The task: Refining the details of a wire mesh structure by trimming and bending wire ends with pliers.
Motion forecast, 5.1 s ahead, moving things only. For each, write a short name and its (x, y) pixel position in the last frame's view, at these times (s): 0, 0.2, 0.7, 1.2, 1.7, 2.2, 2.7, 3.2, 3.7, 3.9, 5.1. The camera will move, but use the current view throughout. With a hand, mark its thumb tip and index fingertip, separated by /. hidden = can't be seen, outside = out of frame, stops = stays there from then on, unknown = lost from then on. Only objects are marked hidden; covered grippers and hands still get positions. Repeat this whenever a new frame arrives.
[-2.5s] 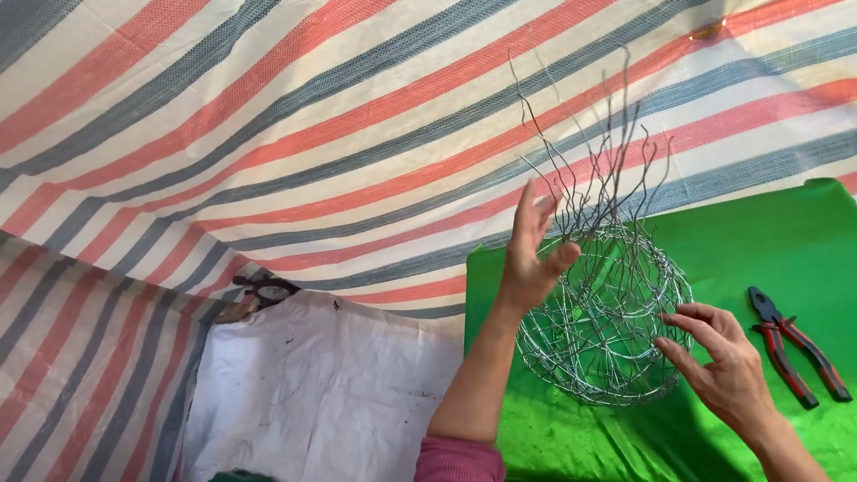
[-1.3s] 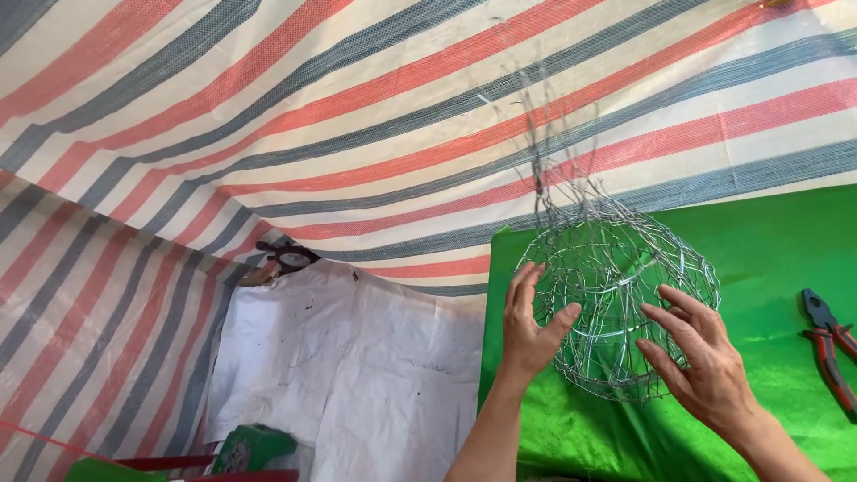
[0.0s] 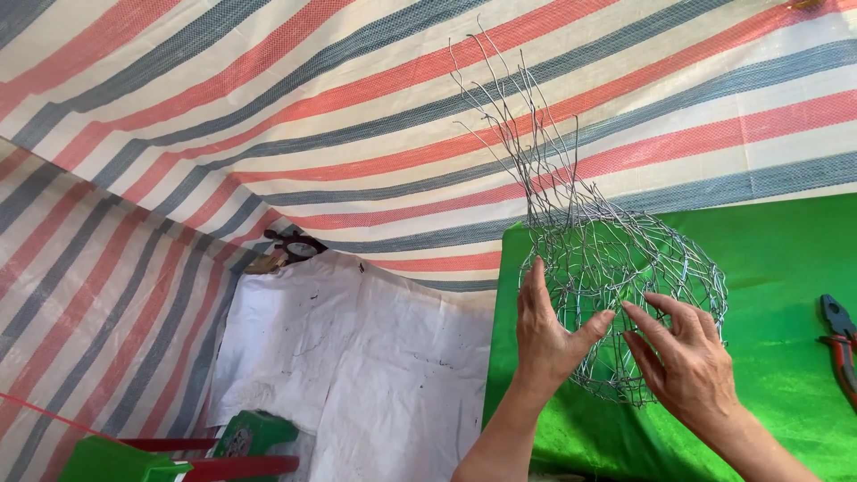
vase-shaped wire mesh structure: (616, 281) (616, 282) (613, 285) (615, 285) (619, 286) (619, 286) (620, 287) (621, 289) (624, 291) (631, 298) (692, 282)
left hand: (608, 314)/(538, 259) (616, 321)/(536, 261) (613, 320)/(533, 262) (610, 321)/(534, 263) (614, 325)/(537, 263) (613, 324)/(537, 263) (612, 324)/(536, 263) (613, 327)/(538, 263) (607, 334)/(536, 265) (599, 343)/(535, 272) (574, 351)/(554, 293)
right hand: (625, 339)/(628, 305) (621, 343)/(622, 308) (632, 330)/(638, 295) (635, 338)/(644, 294) (642, 331)/(650, 288) (646, 331)/(650, 288) (649, 331)/(653, 286) (656, 326)/(658, 282) (670, 315)/(674, 270) (711, 289)/(708, 257) (839, 273)/(785, 261)

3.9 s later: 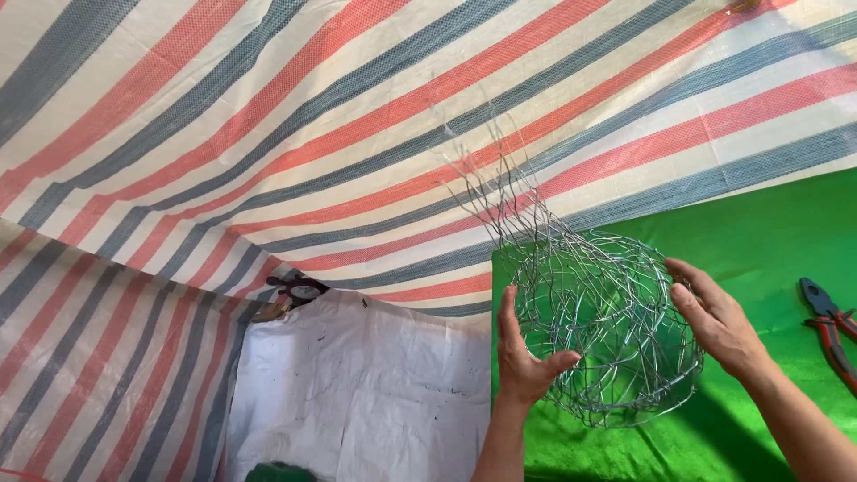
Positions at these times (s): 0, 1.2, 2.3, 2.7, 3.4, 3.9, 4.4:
vase-shaped wire mesh structure: (603, 305) (660, 282) (654, 274) (693, 297) (716, 332) (727, 354) (721, 334)
left hand: (574, 353)/(509, 291) (553, 364)/(534, 308) (614, 380)/(572, 324) (652, 421)/(642, 389) (624, 432)/(584, 341) (575, 361)/(570, 330) (610, 371)/(610, 353)
right hand: (676, 287)/(672, 255) (796, 256)/(749, 249) (772, 243)/(717, 258) (795, 244)/(733, 256) (817, 277)/(759, 277) (807, 273)/(744, 287) (809, 252)/(730, 254)

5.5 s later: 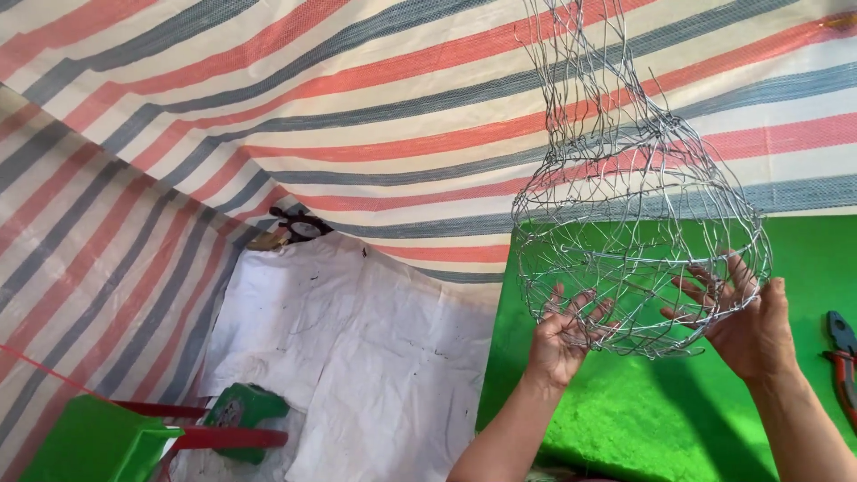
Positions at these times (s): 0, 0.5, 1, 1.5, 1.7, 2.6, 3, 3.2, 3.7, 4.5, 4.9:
vase-shaped wire mesh structure: (637, 221) (640, 221) (674, 222) (749, 171) (818, 124) (691, 187) (676, 228) (675, 230) (676, 228) (695, 252) (701, 265)
left hand: (575, 320)/(562, 282) (580, 318)/(554, 277) (608, 323)/(565, 284) (637, 315)/(617, 286) (619, 320)/(617, 304) (555, 214)/(544, 200) (567, 205)/(563, 191) (587, 217)/(584, 203) (593, 233)/(585, 213) (614, 303)/(601, 277) (616, 322)/(605, 293)
right hand: (778, 282)/(721, 252) (753, 276)/(728, 257) (748, 267)/(736, 266) (854, 220)/(843, 207) outside (785, 226)/(792, 217) (765, 248)/(758, 232) (757, 256)/(759, 232) (788, 232)/(803, 209) (747, 308)/(746, 300) (749, 329)/(743, 329)

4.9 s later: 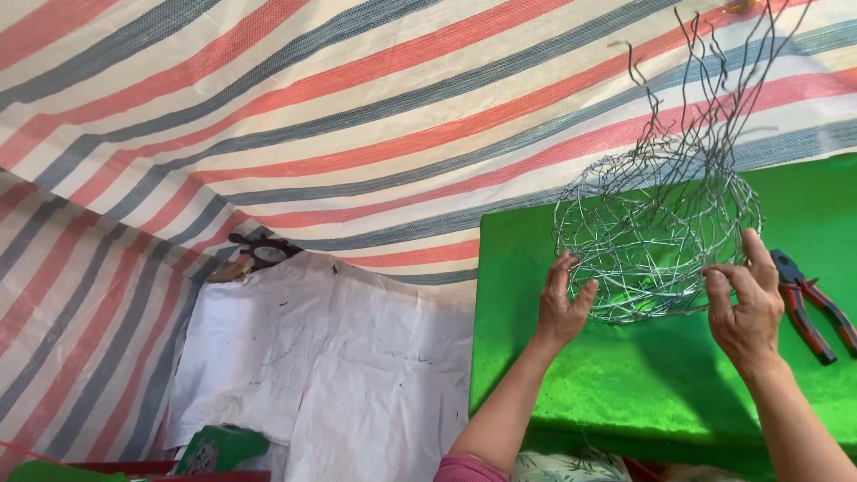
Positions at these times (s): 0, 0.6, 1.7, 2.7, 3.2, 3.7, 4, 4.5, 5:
vase-shaped wire mesh structure: (662, 218) (650, 252) (643, 236) (643, 249) (657, 253) (685, 277) (703, 284) (714, 289) (676, 295)
left hand: (593, 282)/(578, 260) (611, 315)/(584, 281) (653, 303)/(648, 307) (533, 266)/(532, 254) (569, 298)/(562, 271) (665, 402)/(633, 343) (663, 415)/(648, 371) (570, 307)/(551, 264) (577, 341)/(540, 296)
right hand: (712, 269)/(706, 272) (724, 270)/(712, 272) (655, 292)/(647, 280) (697, 316)/(750, 288) (721, 322)/(752, 286) (808, 288)/(749, 277) (806, 286)/(727, 280) (807, 286)/(720, 272) (782, 274)/(716, 267)

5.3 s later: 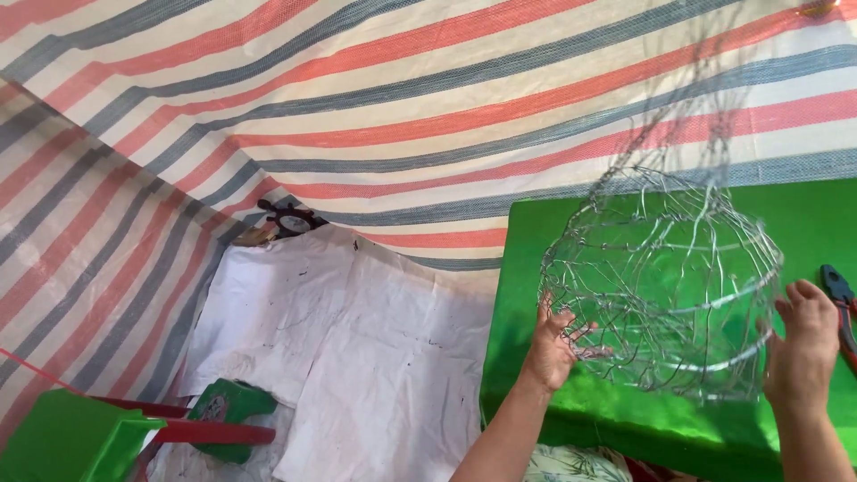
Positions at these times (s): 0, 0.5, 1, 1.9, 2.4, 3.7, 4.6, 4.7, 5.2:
vase-shaped wire mesh structure: (663, 268) (650, 256) (667, 264) (719, 271) (717, 284) (724, 294) (716, 295) (714, 295) (659, 250)
left hand: (571, 315)/(547, 290) (602, 323)/(539, 299) (629, 339)/(550, 310) (586, 340)/(552, 298) (623, 322)/(601, 282) (577, 301)/(557, 263) (569, 314)/(598, 305) (572, 318)/(595, 303) (582, 323)/(565, 298)
right hand: (802, 302)/(792, 284) (702, 351)/(751, 305) (686, 348)/(761, 310) (752, 354)/(776, 318) (775, 346)/(761, 324) (763, 389)/(775, 332) (831, 314)/(765, 290) (845, 305)/(776, 289) (749, 368)/(788, 313)

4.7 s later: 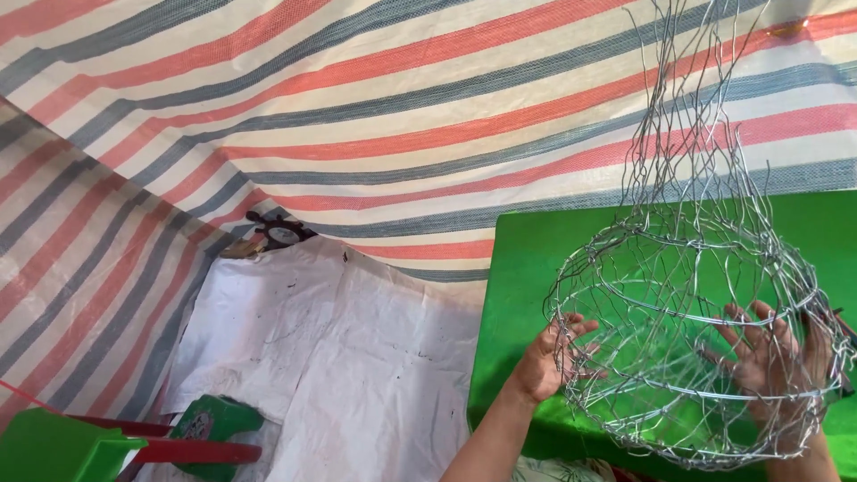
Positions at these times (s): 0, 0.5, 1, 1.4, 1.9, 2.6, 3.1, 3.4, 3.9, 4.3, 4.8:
vase-shaped wire mesh structure: (696, 311) (642, 267) (637, 272) (648, 278) (669, 285) (673, 285) (675, 286) stops
left hand: (559, 334)/(582, 319) (570, 339)/(553, 313) (591, 348)/(556, 318) (613, 368)/(573, 331) (585, 363)/(567, 345) (622, 350)/(596, 324) (624, 353)/(597, 328) (643, 342)/(628, 328) (667, 347)/(646, 337) (663, 345)/(648, 330) (595, 299)/(583, 271)
right hand: (822, 319)/(756, 304) (732, 384)/(767, 329) (661, 384)/(728, 325) (667, 384)/(746, 333) (697, 390)/(769, 344) (695, 397)/(771, 350) (695, 397)/(768, 351) (697, 398)/(769, 353) (698, 401)/(775, 356) (699, 402)/(776, 352) (701, 401)/(764, 352)

